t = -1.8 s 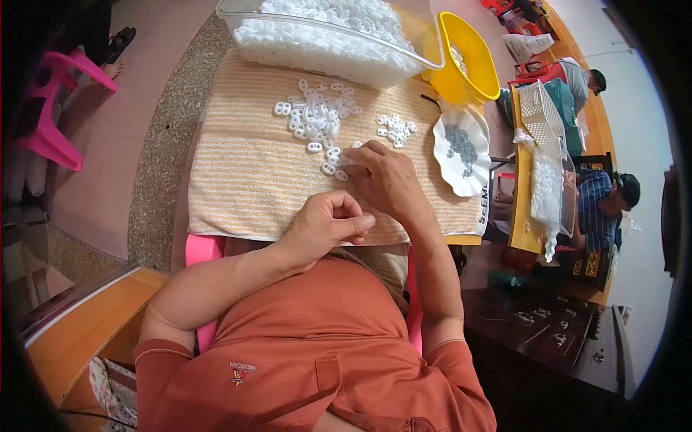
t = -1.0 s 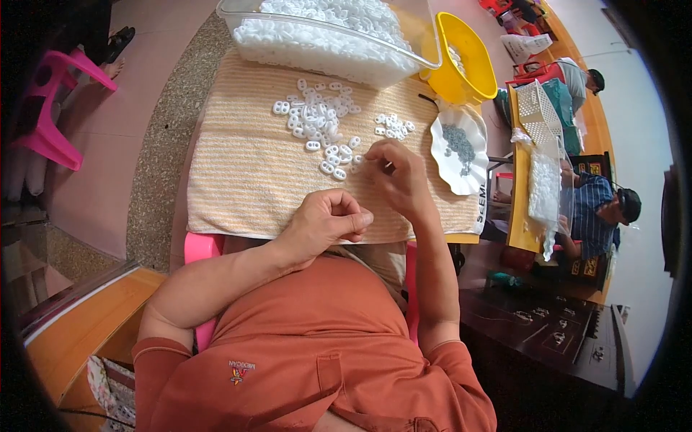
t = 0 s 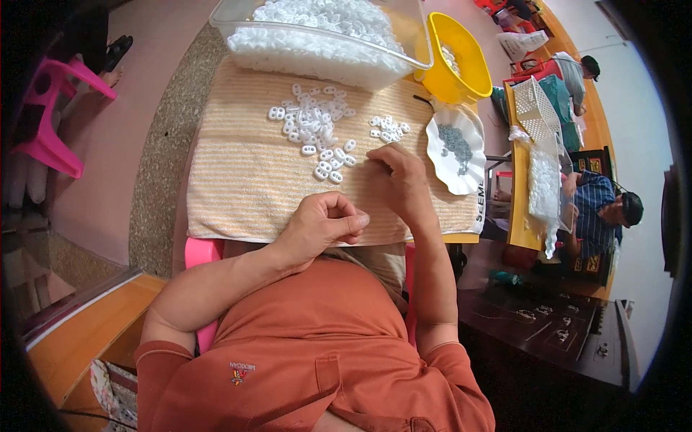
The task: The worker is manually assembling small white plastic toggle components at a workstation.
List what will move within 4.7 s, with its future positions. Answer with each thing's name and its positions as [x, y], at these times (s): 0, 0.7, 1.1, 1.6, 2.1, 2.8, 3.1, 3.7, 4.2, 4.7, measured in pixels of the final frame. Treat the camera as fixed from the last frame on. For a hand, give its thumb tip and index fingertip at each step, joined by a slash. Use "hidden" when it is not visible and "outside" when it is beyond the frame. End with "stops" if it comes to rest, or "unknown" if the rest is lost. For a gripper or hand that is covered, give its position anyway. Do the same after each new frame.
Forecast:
left hand: [362, 218]/[355, 219] [359, 215]/[352, 216] [358, 212]/[351, 213] [365, 245]/[362, 240] [342, 249]/[342, 234] [329, 237]/[342, 227] [329, 235]/[340, 225] [323, 239]/[335, 217] [313, 224]/[310, 202] [340, 68]/[373, 39]
right hand: [377, 168]/[373, 159] [403, 217]/[402, 206] [384, 236]/[396, 226] [379, 244]/[390, 238] [382, 244]/[393, 231] [382, 241]/[391, 226] [383, 241]/[391, 227] [404, 237]/[413, 228] stops

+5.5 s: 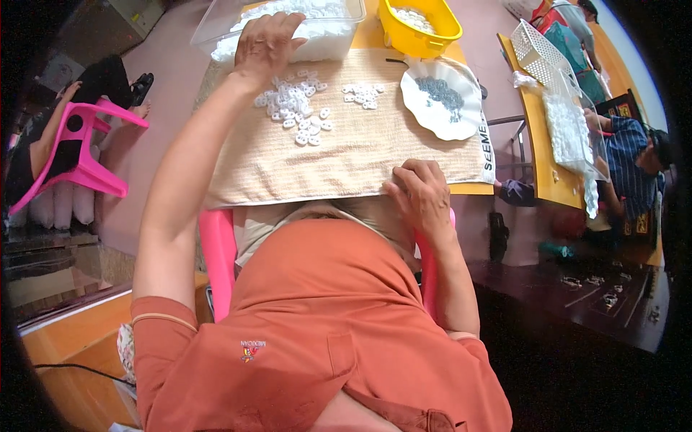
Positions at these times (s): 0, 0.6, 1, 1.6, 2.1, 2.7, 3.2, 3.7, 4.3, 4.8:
clear plastic bin of white parts: [292, 24] [286, 16] [284, 11] [283, 13] [281, 17] stops
left hand: [300, 39]/[301, 17] [298, 31]/[294, 21] [302, 29]/[291, 27] [300, 26]/[291, 23] [302, 29]/[292, 26] [248, 57]/[238, 36] [218, 109]/[213, 100] [211, 129]/[220, 141] [206, 133]/[215, 140] [204, 155]/[219, 152]
right hand: [394, 183]/[400, 171] [392, 158]/[395, 146] [363, 76]/[357, 69] [362, 63]/[347, 56] [364, 65]/[345, 54] [368, 69]/[357, 57] [478, 116]/[481, 104] [494, 158]/[492, 162] [494, 163]/[487, 166] [494, 166]/[485, 166]

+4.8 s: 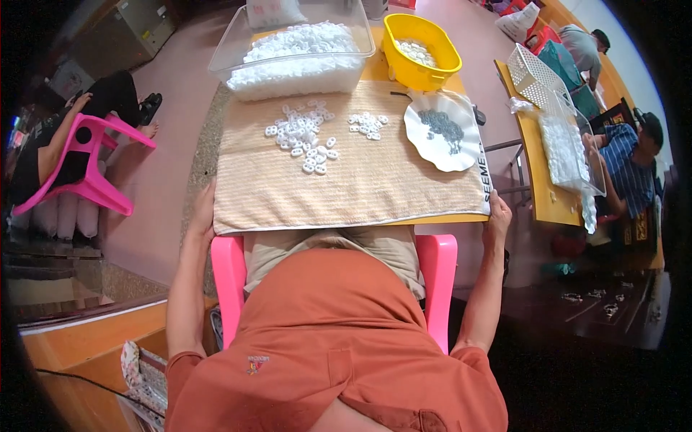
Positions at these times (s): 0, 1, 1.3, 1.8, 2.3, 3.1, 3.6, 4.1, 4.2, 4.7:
left hand: [214, 178]/[229, 176] [232, 100]/[241, 102] [234, 99]/[238, 100] [228, 99]/[234, 102] [220, 87]/[216, 74] [238, 97]/[237, 86] [242, 106]/[240, 96] [235, 142]/[227, 128] [233, 150]/[226, 135] [228, 172]/[230, 162]

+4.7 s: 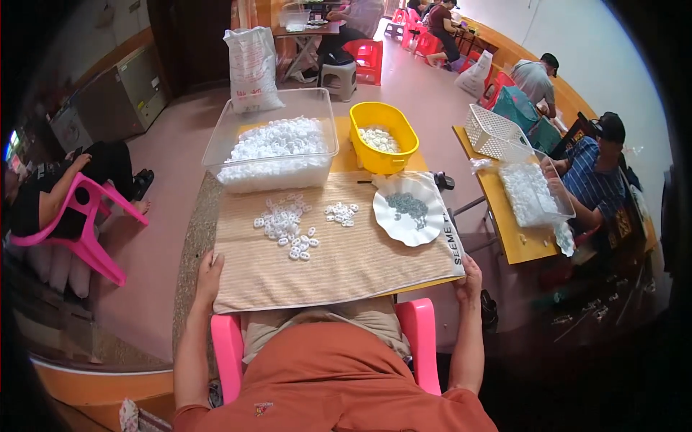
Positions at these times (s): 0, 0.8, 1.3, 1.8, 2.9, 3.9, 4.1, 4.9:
white two-hole toggle housing: [314, 242] [314, 242] [314, 242] [314, 242] [314, 242] [317, 248] [311, 261] [319, 266]
left hand: [222, 257]/[224, 248] [210, 264]/[221, 262] [212, 265]/[219, 262] [210, 262]/[203, 254] [302, 313]/[307, 298] [303, 279]/[302, 270] [305, 264]/[306, 258] [313, 263]/[316, 261]
right hand: [464, 256]/[459, 251] [459, 261]/[456, 256] [456, 262]/[456, 255] [473, 255]/[474, 255] [363, 261]/[364, 255] [320, 254]/[322, 247] [315, 265]/[317, 262] [324, 269]/[322, 264]

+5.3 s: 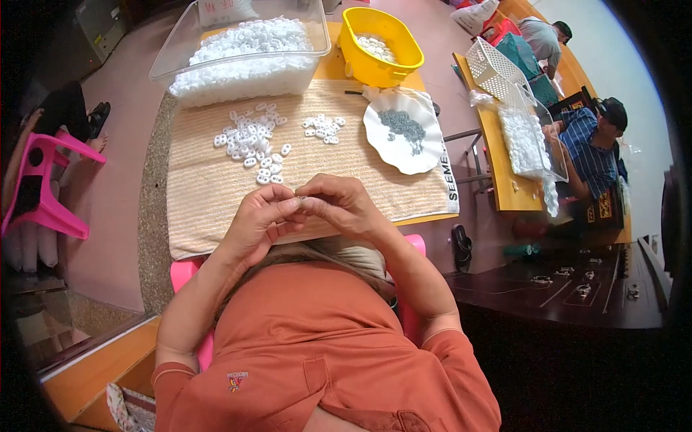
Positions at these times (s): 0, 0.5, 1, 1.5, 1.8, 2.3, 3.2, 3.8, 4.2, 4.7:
left hand: [293, 200]/[294, 196] [300, 212]/[300, 203] [292, 201]/[291, 192] [294, 202]/[294, 191] [294, 205]/[297, 192] [295, 207]/[298, 192] stops
right hand: [306, 204]/[300, 198] [309, 205]/[302, 203] [311, 215]/[303, 195] [320, 213]/[314, 201] [321, 212]/[314, 202] [322, 210]/[315, 203] [322, 212]/[316, 205] [321, 213]/[316, 206] [321, 214]/[318, 205] [349, 191]/[346, 182]

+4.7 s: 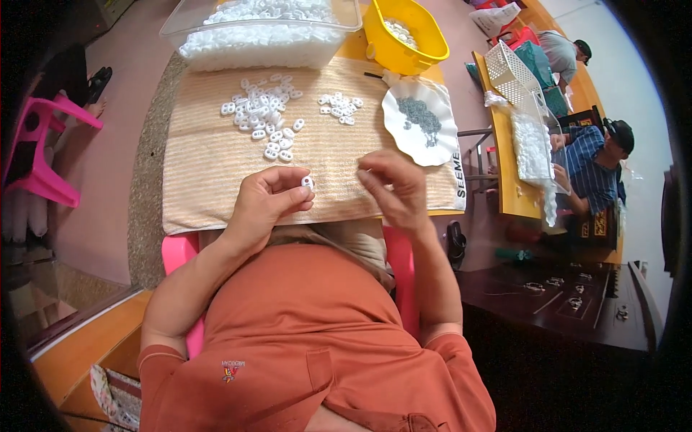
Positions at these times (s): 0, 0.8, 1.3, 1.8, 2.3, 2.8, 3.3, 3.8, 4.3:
tiny gray metal spring: hidden hidden hidden hidden [422, 126] [411, 144] [385, 170] [377, 177] [375, 178]
left hand: [306, 189]/[308, 175] [306, 191]/[309, 178] [305, 191]/[308, 178] [305, 190]/[308, 177] [301, 185]/[303, 173] [299, 179]/[300, 167] [308, 122]/[308, 115] [322, 105]/[317, 105] [317, 105]/[319, 103]
right hand: [362, 175]/[360, 166] [411, 127]/[409, 125] [411, 128]/[411, 129] [419, 128]/[416, 122] [427, 131]/[429, 128] [412, 148]/[416, 146] [387, 176]/[390, 171] [380, 182]/[385, 178] [379, 182]/[382, 180]

